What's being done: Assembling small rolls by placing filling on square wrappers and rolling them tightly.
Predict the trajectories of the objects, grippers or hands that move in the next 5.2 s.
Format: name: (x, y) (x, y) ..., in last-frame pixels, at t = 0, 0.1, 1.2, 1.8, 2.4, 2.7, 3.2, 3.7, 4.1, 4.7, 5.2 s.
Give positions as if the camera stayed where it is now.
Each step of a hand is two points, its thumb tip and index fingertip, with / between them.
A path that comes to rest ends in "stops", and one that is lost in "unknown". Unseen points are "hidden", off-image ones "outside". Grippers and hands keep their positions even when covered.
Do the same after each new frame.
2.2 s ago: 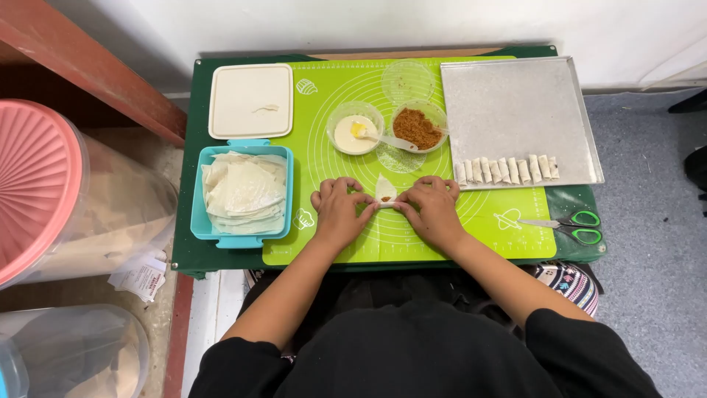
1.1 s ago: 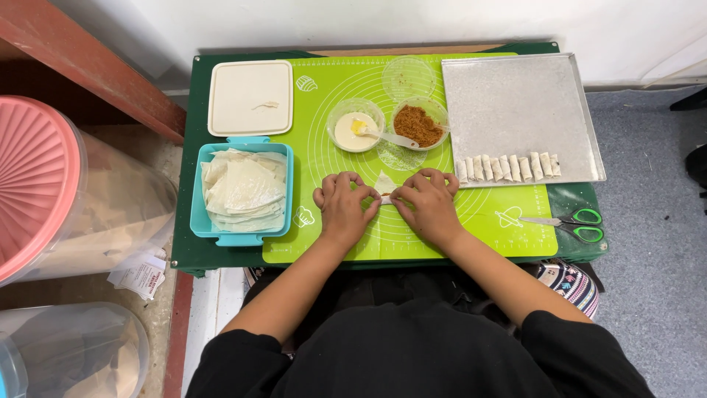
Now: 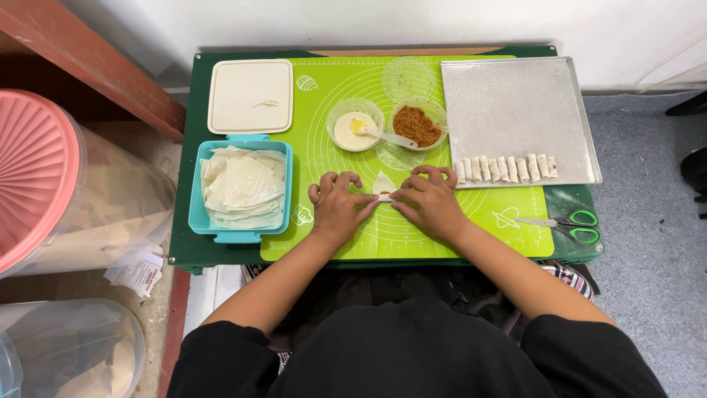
left hand: (373, 203)/(371, 203) (373, 202)/(370, 202) (374, 194)/(371, 191) (371, 197)/(369, 195) (370, 192)/(368, 190) (372, 189)/(368, 186) (372, 198)/(368, 193) (373, 195)/(368, 188) (373, 193)/(369, 192) (373, 192)/(368, 191) (373, 190)/(370, 184)
right hand: (393, 203)/(395, 199) (393, 201)/(395, 198) (394, 193)/(396, 186) (390, 193)/(394, 191) (392, 189)/(394, 186) (391, 189)/(394, 182) (393, 192)/(395, 187) (392, 188)/(395, 185) (393, 190)/(393, 184) (389, 183)/(392, 181) (388, 182)/(389, 181)

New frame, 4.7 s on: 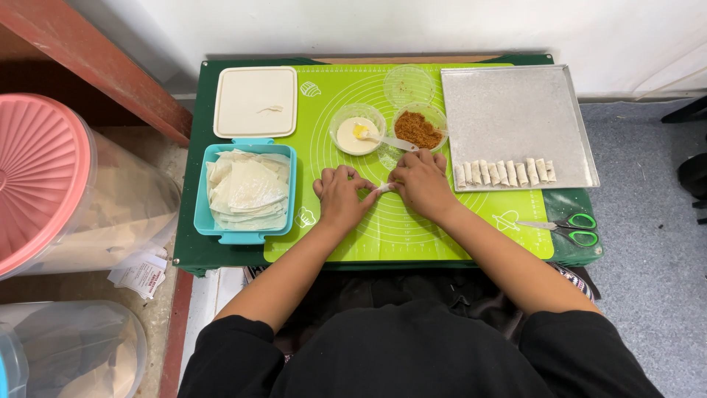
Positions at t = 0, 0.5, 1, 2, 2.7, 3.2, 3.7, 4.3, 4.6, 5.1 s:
right hand: (391, 185)/(394, 184) (391, 184)/(391, 184) (391, 186)/(390, 187) (385, 182)/(388, 182) (386, 183)/(388, 181) (390, 185)/(388, 182) (393, 186)/(387, 181) (392, 186)/(394, 181) (396, 187)/(398, 183) (401, 172)/(398, 176)

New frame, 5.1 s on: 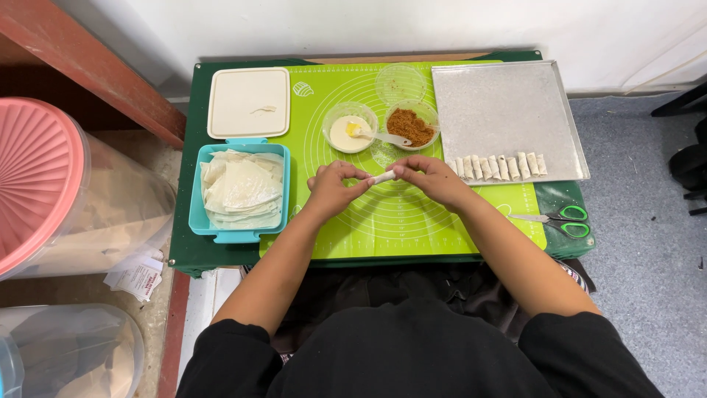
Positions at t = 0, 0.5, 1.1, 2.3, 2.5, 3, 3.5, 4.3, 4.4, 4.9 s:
filled spring roll wrapper: (383, 177) (387, 174) (391, 177) (448, 192) (498, 158) (562, 152) (555, 159) stops
left hand: (371, 182)/(370, 179) (380, 182)/(375, 175) (384, 183)/(379, 175) (424, 205)/(424, 178) (422, 208)/(423, 186) (419, 204)/(417, 184) stops
right hand: (393, 167)/(390, 172) (396, 171)/(397, 165) (458, 151)/(462, 139) (455, 192)/(443, 187) (499, 163)/(501, 155) (562, 156)/(568, 149) (558, 164)/(562, 157) (554, 164)/(559, 159) (556, 164)/(561, 159) (662, 114)/(700, 124)

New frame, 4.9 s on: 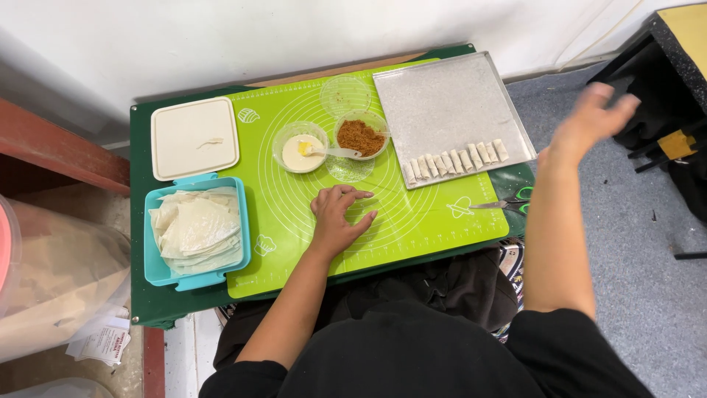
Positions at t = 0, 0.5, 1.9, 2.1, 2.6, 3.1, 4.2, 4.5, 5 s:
triangular pastry wrapper: hidden hidden (185, 225) (185, 227) (185, 223) (194, 217) (341, 207) (339, 206) (344, 208)
left hand: (374, 214)/(371, 198) (339, 202)/(335, 187) (196, 240)/(168, 233) (191, 238)/(171, 235) (185, 239)/(170, 234) (167, 226)/(146, 210) (334, 218)/(326, 197) (334, 217)/(321, 195) (337, 160)/(335, 152)
right hand: (584, 95)/(619, 99) (601, 112)/(614, 106) (205, 223)/(207, 214) (202, 228)/(202, 215) (201, 230)/(203, 220) (210, 203)/(205, 193) (357, 206)/(361, 177) (357, 206)/(361, 179) (379, 189)/(387, 172)

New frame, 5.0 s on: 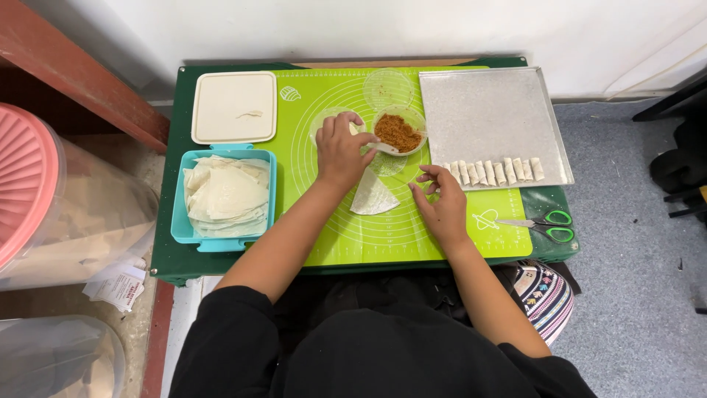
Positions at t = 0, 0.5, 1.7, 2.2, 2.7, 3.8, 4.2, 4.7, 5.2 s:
pastry brush with yellow bristles: (372, 144) (308, 114) (300, 129) stops
small clear plastic spoon: hidden hidden (423, 128) (424, 130) (424, 129) (426, 126) (402, 167) (384, 192) (384, 198)
left hand: (372, 149)/(373, 141) (312, 107)/(288, 100) (387, 153)/(388, 161) (386, 153)/(386, 160) (381, 162)/(382, 164) (383, 160)/(382, 157) (357, 205)/(355, 192) (351, 216)/(349, 210) (350, 211)/(348, 209)
right hand: (411, 184)/(422, 169) (437, 168)/(449, 152) (430, 123)/(432, 129) (438, 125)/(435, 131) (442, 126)/(439, 131) (445, 125)/(440, 130) (422, 162)/(417, 168) (402, 187)/(402, 188) (404, 198)/(402, 197)

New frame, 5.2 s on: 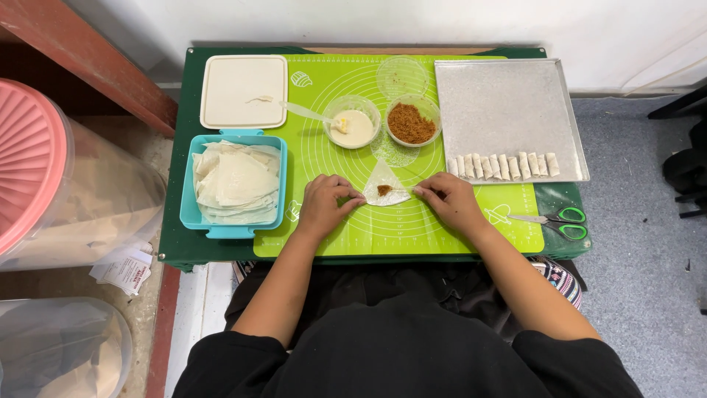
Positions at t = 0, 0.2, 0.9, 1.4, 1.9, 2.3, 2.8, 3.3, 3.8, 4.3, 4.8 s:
small clear plastic spoon: (398, 189) (398, 191) (405, 183) (442, 114) (436, 125) (442, 122) (443, 122) (443, 122) (409, 174) (401, 188) (403, 184)
right hand: (419, 189)/(417, 188) (419, 193)/(416, 191) (424, 185)/(423, 185) (456, 116)/(459, 121) (451, 122)/(449, 128) (459, 120)/(457, 126) (461, 121)/(459, 126) (462, 123)/(459, 128) (428, 171)/(427, 175) (419, 190)/(416, 190) (421, 188)/(419, 188)

